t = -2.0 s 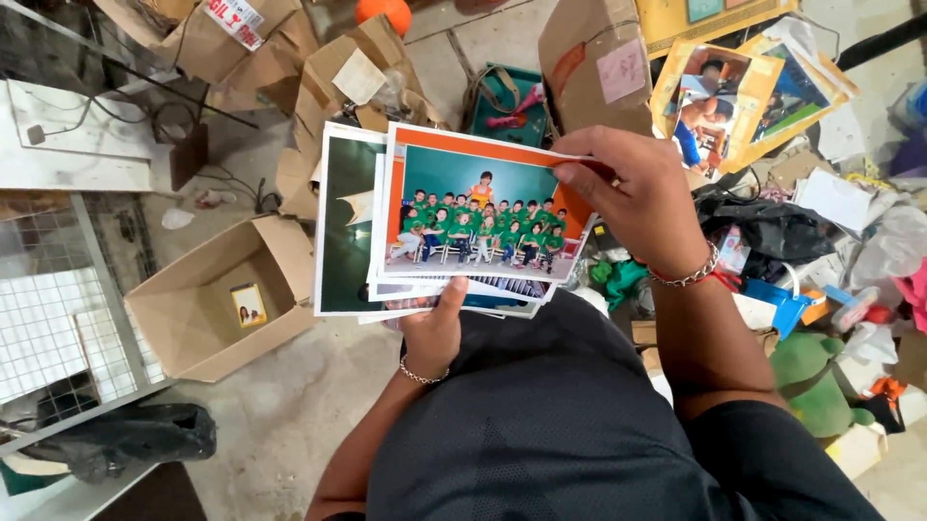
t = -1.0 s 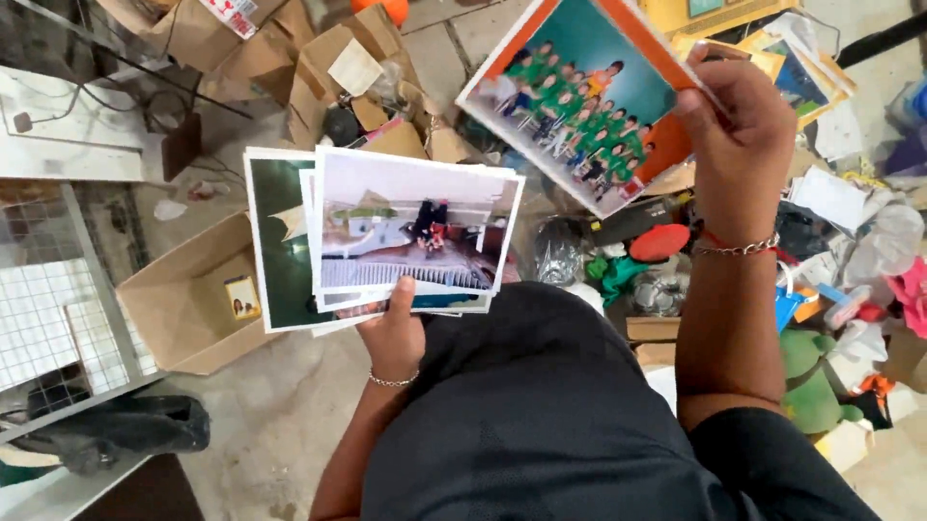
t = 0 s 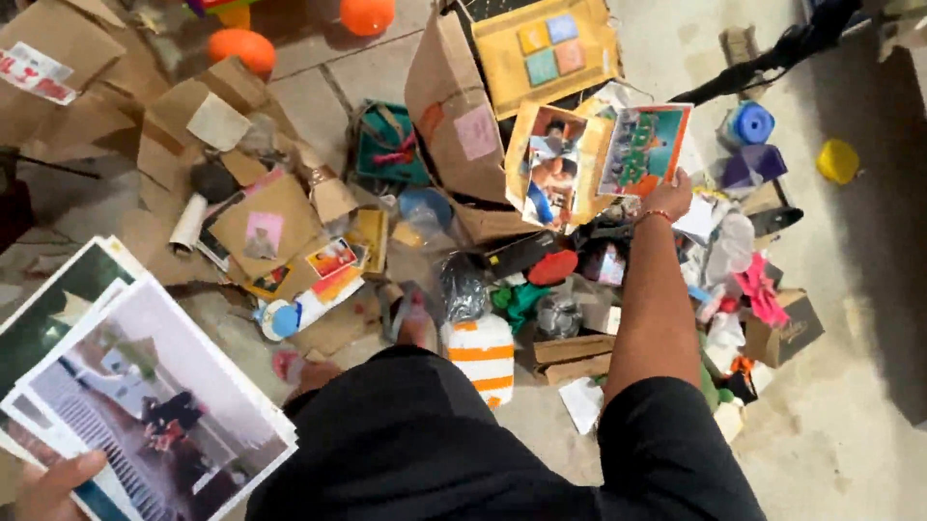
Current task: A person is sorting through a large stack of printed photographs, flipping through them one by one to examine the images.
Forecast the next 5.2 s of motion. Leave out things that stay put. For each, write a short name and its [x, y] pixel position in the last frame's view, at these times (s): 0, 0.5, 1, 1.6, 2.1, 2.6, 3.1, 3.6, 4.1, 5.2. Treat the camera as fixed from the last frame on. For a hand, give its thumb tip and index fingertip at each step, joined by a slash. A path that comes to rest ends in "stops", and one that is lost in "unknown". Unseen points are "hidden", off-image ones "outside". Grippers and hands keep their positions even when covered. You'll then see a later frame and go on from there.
stack of printed photographs: [123, 388] [157, 367] [127, 416] [44, 444] outside [16, 491] [154, 435] [194, 419] [264, 377] [273, 392]
orange-bordered class photo: [643, 151] [620, 163] stops
photo of people by a dinosaur statue: [156, 408] [210, 387] [144, 440] [52, 472] outside [26, 510] [226, 397] [408, 268] [573, 163] [521, 180]
photo of a group by a tree: hidden hidden hidden hidden hidden hidden hidden [171, 452] [273, 384] [284, 401]
photo of a red-robed bishop: [58, 304] [94, 267] [170, 310] [69, 386] outside [36, 420] [88, 372] [143, 364] [225, 312] [240, 331]
left hand: [106, 447]/[130, 422] [128, 418]/[131, 369] outside/[36, 341] outside outside outside outside/[114, 476] [163, 489]/[178, 485] [203, 466]/[214, 395] [206, 481]/[210, 412]
right hand: [673, 188]/[678, 168] [516, 158]/[508, 147] [251, 379]/[235, 336] [167, 449]/[157, 397] [112, 483]/[137, 404] [132, 490]/[185, 392] [367, 337]/[365, 337] [483, 260]/[463, 252] [587, 237]/[583, 244] [564, 255]/[558, 240]

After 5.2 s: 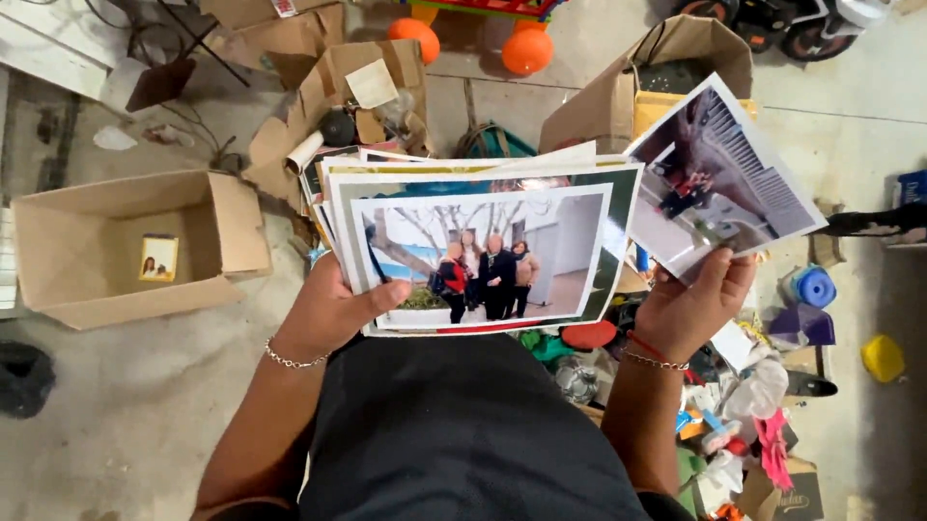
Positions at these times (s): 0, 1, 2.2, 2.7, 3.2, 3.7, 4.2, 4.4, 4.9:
stack of printed photographs: [478, 246] [489, 250] [492, 242] [494, 243] [487, 244] [476, 234] [465, 224] [482, 222] [483, 185]
photo of people by a dinosaur statue: [717, 181] [651, 219] hidden hidden hidden hidden hidden hidden hidden
photo of a group by a tree: [482, 258] [493, 265] [487, 255] [488, 256] [520, 244] [706, 165] [603, 192] hidden hidden
photo of a red-robed bishop: [485, 185] [503, 193] [504, 187] [504, 191] [404, 245] [479, 237] [466, 221] [483, 219] [490, 184]
left hand: [406, 286]/[411, 244] [429, 282]/[408, 279] [404, 266]/[409, 248] [417, 265]/[422, 244] [418, 273]/[413, 231] [396, 279]/[386, 234] [395, 281]/[368, 229] [402, 278]/[366, 226] [449, 280]/[424, 229]
right hand: [727, 254]/[724, 241] [625, 257]/[622, 244] [599, 246]/[582, 226] [570, 265]/[587, 244] [616, 254]/[609, 222] [684, 242]/[688, 234] [591, 224]/[589, 197] [586, 219]/[562, 194] [509, 249]/[560, 192]

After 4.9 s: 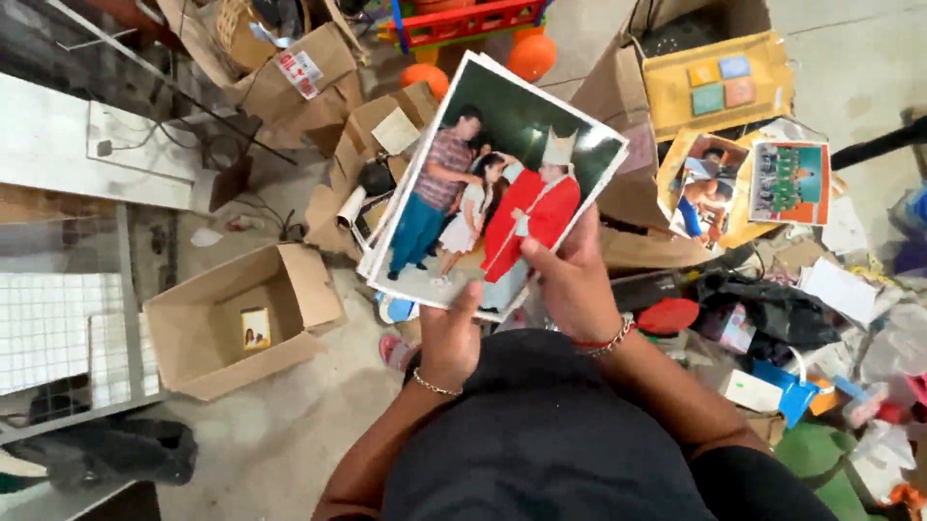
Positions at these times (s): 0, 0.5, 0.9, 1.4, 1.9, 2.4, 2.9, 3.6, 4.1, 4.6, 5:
stack of printed photographs: [490, 191] [520, 226] [515, 228] [508, 227] [498, 223] [479, 217] [477, 212] [484, 198] [497, 221] [494, 240] [495, 255]
photo of a red-robed bishop: [495, 188] [524, 232] [519, 234] [514, 228] [536, 216] [549, 196] [657, 134] [665, 129] [626, 84] [658, 121] [636, 167]
photo of children parading in green: hidden hidden hidden hidden hidden [470, 120] [504, 202] [518, 190] [526, 228] [518, 248] [517, 270]
left hand: [479, 285]/[448, 244] [489, 325]/[461, 273] [483, 331]/[454, 282] [486, 330]/[433, 276] [497, 343]/[431, 287] [489, 327]/[432, 274] [475, 321]/[411, 281] [457, 312]/[406, 255] [449, 295]/[422, 238] [444, 288]/[431, 241] [441, 285]/[422, 242]
right hand: [526, 243]/[566, 178] [561, 260]/[593, 190] [554, 259]/[581, 191] [559, 251]/[566, 203] [602, 224]/[601, 208] [608, 214]/[591, 195] [700, 185]/[689, 170] [662, 199]/[664, 221] [613, 238]/[574, 236] [641, 249]/[587, 243] [681, 226]/[673, 169]

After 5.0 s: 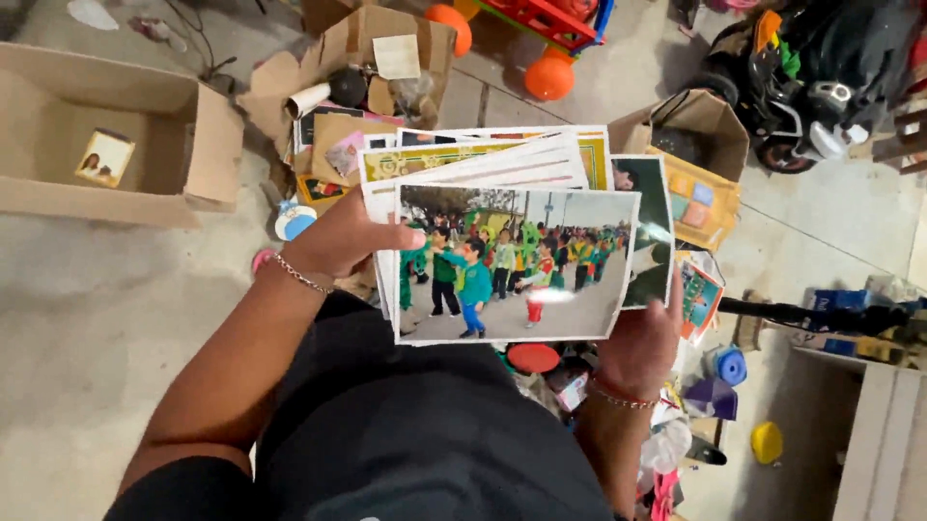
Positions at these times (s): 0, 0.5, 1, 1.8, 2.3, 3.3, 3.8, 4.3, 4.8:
stack of printed photographs: [500, 239] [496, 249] [493, 247] [490, 246] [484, 248] [472, 246] [483, 235] stops
photo of children parading in green: [513, 263] [499, 271] [496, 264] [496, 262] [489, 264] [479, 261] [487, 248] [488, 258] [485, 257]
left hand: [432, 237]/[433, 183] [429, 240]/[425, 209] [428, 245]/[424, 196] [409, 246]/[409, 213] [408, 235]/[411, 205] [411, 208]/[403, 142] [386, 211]/[402, 168] [392, 258]/[394, 231] [397, 240]/[395, 214]
right hand: [659, 300]/[668, 250] [614, 303]/[603, 270] [581, 312]/[597, 276] [582, 301]/[589, 265] [576, 302]/[583, 269] [571, 303]/[579, 271] [565, 292]/[577, 261] [565, 295]/[575, 266] [569, 305]/[580, 276]

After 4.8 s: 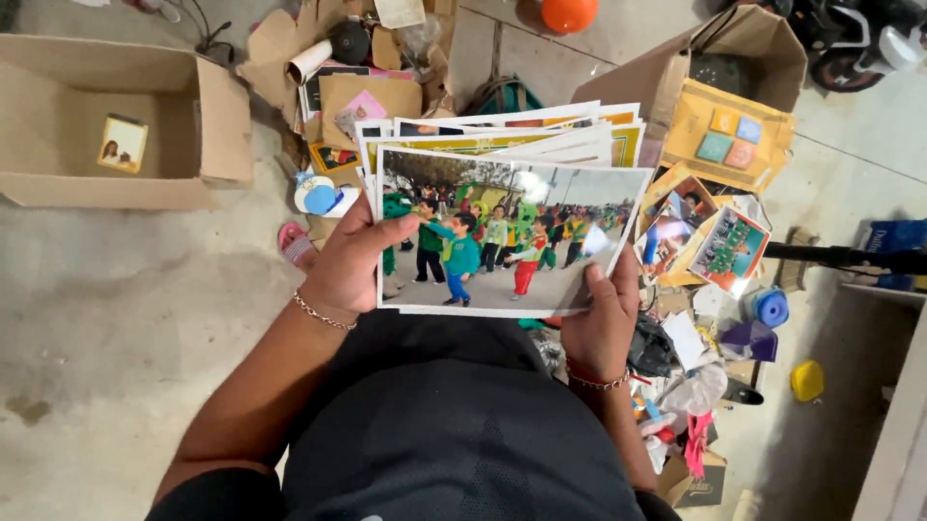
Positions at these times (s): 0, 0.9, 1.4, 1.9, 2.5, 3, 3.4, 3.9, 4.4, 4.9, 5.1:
stack of printed photographs: [503, 214] [497, 204] [492, 202] [492, 206] [457, 208] [467, 166] [469, 139] [496, 133] [521, 141] [446, 151] [405, 140]
photo of children parading in green: [508, 232] [507, 224] [504, 222] [512, 230] [590, 150] [725, 219] [716, 272] [693, 266] stops
photo of boys dancing on an orange floor: hidden hidden hidden hidden [483, 253] [489, 218] [491, 190] [519, 184] [552, 178] [482, 189] [447, 176]
left hand: [413, 223]/[410, 196] [422, 230]/[404, 198] [424, 223]/[405, 193] [431, 229]/[414, 180] [429, 226]/[424, 161] [406, 207]/[387, 148] [408, 182]/[403, 122] [420, 183]/[421, 136] [436, 253]/[436, 175] [341, 261]/[357, 186] [301, 244]/[311, 170]
right hand: [601, 273]/[612, 241] [583, 269]/[600, 257] [582, 262]/[600, 249] [591, 265]/[600, 264] [627, 250]/[594, 231] [694, 269]/[706, 264] [689, 303]/[694, 305] [630, 251]/[647, 252] [579, 220]/[592, 198] [512, 223]/[509, 209] [469, 221]/[465, 210]

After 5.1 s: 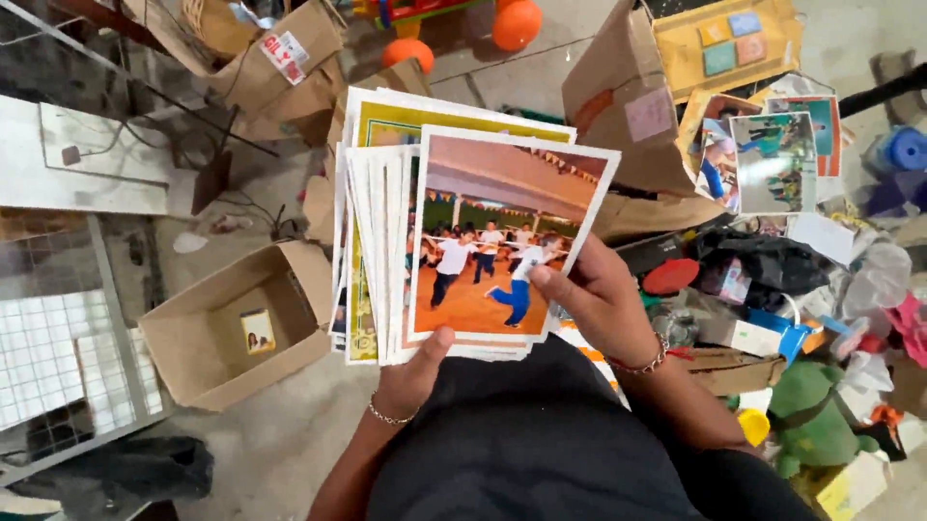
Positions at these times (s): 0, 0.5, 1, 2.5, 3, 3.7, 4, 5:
stack of printed photographs: [463, 229] [380, 247] [319, 256] [242, 264] [226, 258] [231, 259] [240, 257] [265, 267]
photo of boys dancing on an orange floor: [505, 236] [431, 255] [373, 266] [294, 270] [431, 193] [398, 202] [377, 212] [388, 193]
left hand: [431, 338]/[412, 284] [365, 349]/[334, 301] [310, 355]/[270, 302] [244, 362]/[228, 316] [227, 359]/[191, 320] [221, 363]/[206, 328] [226, 361]/[216, 328] [242, 374]/[234, 338]
right hand: [540, 261]/[532, 254] [444, 308]/[448, 283] [378, 318]/[388, 289] [299, 312]/[321, 285] [440, 253]/[450, 230] [373, 276]/[381, 282] [349, 294]/[356, 301] [380, 317]/[367, 287]

